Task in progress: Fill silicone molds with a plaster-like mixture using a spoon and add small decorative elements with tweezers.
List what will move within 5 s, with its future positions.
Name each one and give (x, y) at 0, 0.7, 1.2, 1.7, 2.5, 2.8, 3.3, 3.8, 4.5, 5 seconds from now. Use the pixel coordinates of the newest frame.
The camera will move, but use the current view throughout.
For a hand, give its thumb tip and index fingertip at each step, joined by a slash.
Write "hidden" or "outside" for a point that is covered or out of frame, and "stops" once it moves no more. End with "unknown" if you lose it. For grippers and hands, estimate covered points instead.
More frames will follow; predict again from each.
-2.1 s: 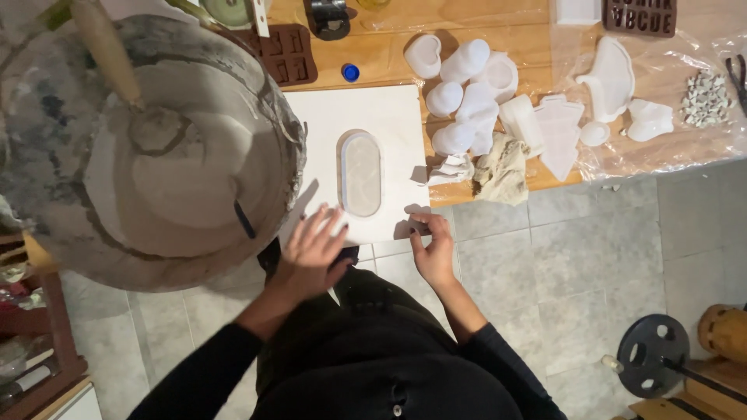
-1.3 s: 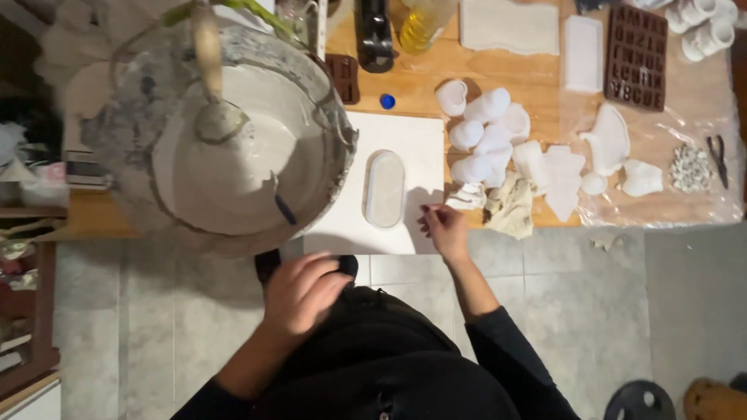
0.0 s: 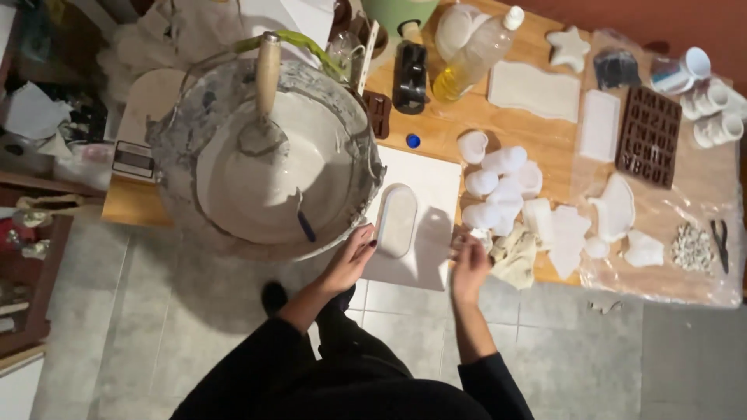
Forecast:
crumpled beige rag: (514, 255) (514, 255) (514, 255) (514, 255) (514, 255) (514, 255) (514, 255) (511, 247) (507, 239) (492, 231)
left hand: (373, 246)/(374, 227) (225, 330)/(233, 311) outside/(147, 414) (176, 381)/(192, 359) (374, 223)/(374, 204) (371, 216)/(371, 200) (374, 227)/(375, 204) (372, 229)/(374, 205) (361, 239)/(364, 225) (252, 271)/(258, 278)
right hand: (468, 241)/(462, 235) (458, 212)/(480, 205) unknown

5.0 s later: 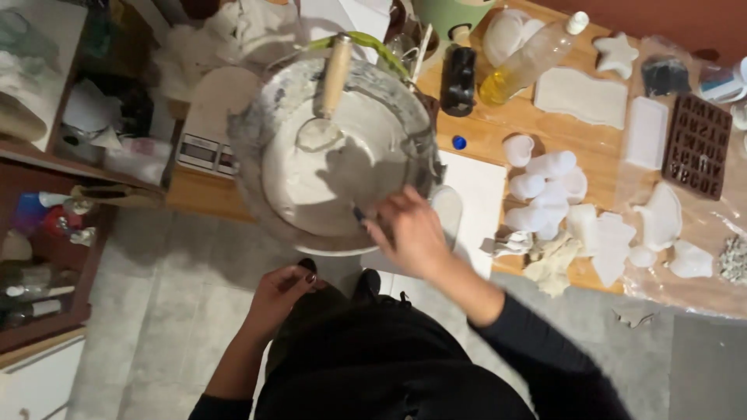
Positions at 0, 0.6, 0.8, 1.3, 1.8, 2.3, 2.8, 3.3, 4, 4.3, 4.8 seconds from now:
spoon with blue handle: (356, 211) (357, 210) (357, 210) (357, 209) (383, 197) (392, 189) (407, 179) (488, 243) (460, 259) (463, 252) (469, 234)
left hand: (312, 277)/(317, 284) (277, 247)/(289, 264) (279, 247)/(290, 264) (285, 252)/(295, 271) (282, 249)/(291, 271) (279, 240)/(290, 259) (277, 240)/(288, 258) (271, 237)/(283, 256) stops
right hand: (368, 229)/(378, 216) (379, 153)/(377, 143) (378, 179)/(378, 171) (382, 206)/(377, 199) (410, 210)/(404, 198) (419, 205)/(410, 193) (438, 201)/(432, 187) (510, 266)/(508, 252) (470, 279)/(472, 271) (472, 272)/(474, 264) (477, 255)/(478, 245)

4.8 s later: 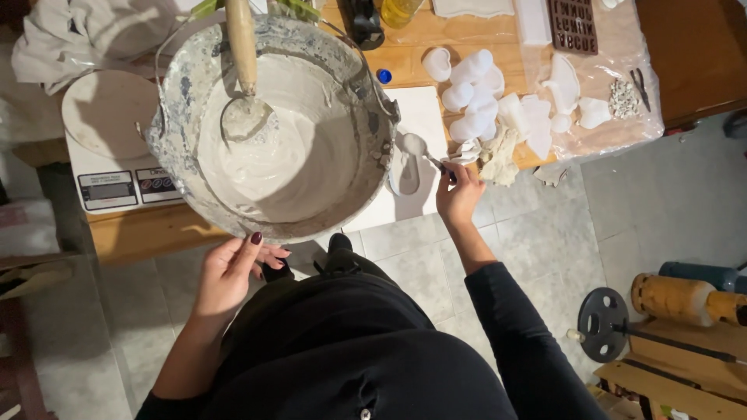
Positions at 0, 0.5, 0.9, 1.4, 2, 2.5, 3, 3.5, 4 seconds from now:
spoon with blue handle: (431, 159) (422, 171) (456, 156) (395, 155) (322, 154) stops
white rectangular board: (398, 161) (398, 161) (398, 161) (398, 161) (398, 161) (426, 136) (430, 130) (427, 132) (413, 141)
left hand: (255, 238)/(273, 254) (255, 239)/(273, 254) (258, 255)/(278, 261) (281, 275)/(297, 261) (360, 237)/(367, 232) (356, 243)/(361, 239) (357, 240)/(362, 237) (352, 242)/(357, 239) (303, 225)/(325, 225)
right hand: (445, 175)/(443, 165) (437, 185)/(432, 184) (477, 177)/(470, 172) (324, 146)/(321, 141) (450, 185)/(451, 198) (474, 197)/(438, 199) (481, 199)/(435, 198) (473, 194)/(439, 194) (488, 192)/(449, 193)

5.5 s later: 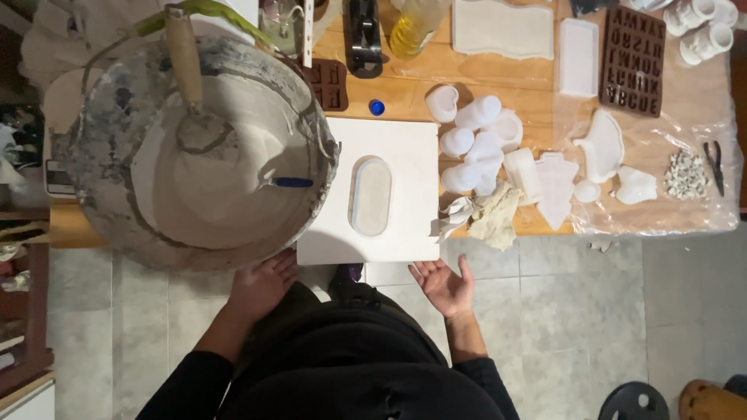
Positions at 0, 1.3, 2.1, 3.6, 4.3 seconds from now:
left hand: (256, 247)/(294, 249) (324, 243)/(323, 241) (267, 256)/(302, 254) (266, 267)/(281, 254) (258, 256)/(277, 253)
right hand: (465, 253)/(427, 249) (446, 254)/(422, 252) (454, 258)/(419, 251) (418, 264)/(385, 249) (413, 266)/(384, 248)

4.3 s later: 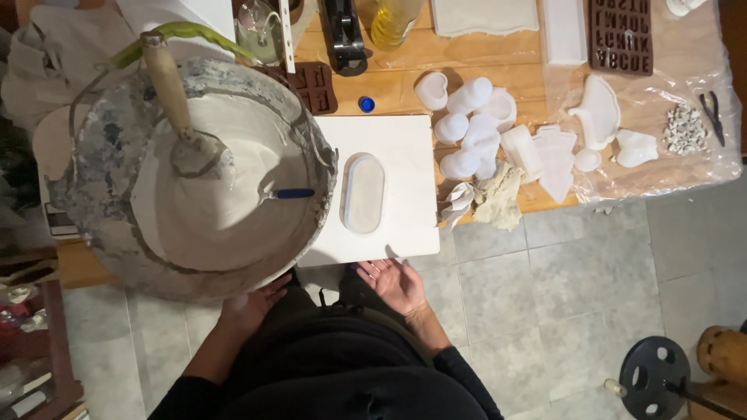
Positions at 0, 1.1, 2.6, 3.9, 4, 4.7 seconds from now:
oval silicone mold filled with plaster: (363, 192) (363, 192) (363, 192) (369, 204) (361, 203) (350, 205)
left hand: (251, 268)/(271, 262) (280, 262)/(306, 257) (307, 256)/(309, 247) (354, 190)/(353, 175) (334, 210)/(330, 193) (302, 234)/(308, 223)
right hand: (405, 259)/(376, 245) (406, 259)/(379, 247) (429, 236)/(419, 225) (407, 223)/(399, 216) (422, 207)/(421, 198) (395, 176)/(393, 167)

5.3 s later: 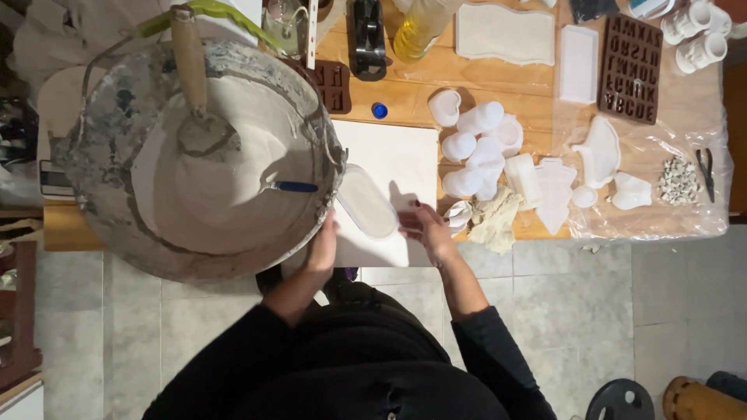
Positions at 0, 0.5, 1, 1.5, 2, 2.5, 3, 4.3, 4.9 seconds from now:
left hand: (326, 214)/(327, 206) (343, 222)/(343, 213) (343, 222)/(345, 214) (343, 211)/(348, 202) (340, 209)/(342, 198) (289, 267)/(297, 286) (273, 257)/(298, 255) (287, 283)/(296, 285) (267, 295)/(278, 292)
right hand: (422, 205)/(415, 200) (415, 202)/(409, 197) (413, 202)/(408, 196) (410, 215)/(403, 211) (407, 207)/(401, 202) (423, 279)/(408, 286) (457, 260)/(425, 257) (390, 208)/(399, 183) (362, 192)/(369, 171)

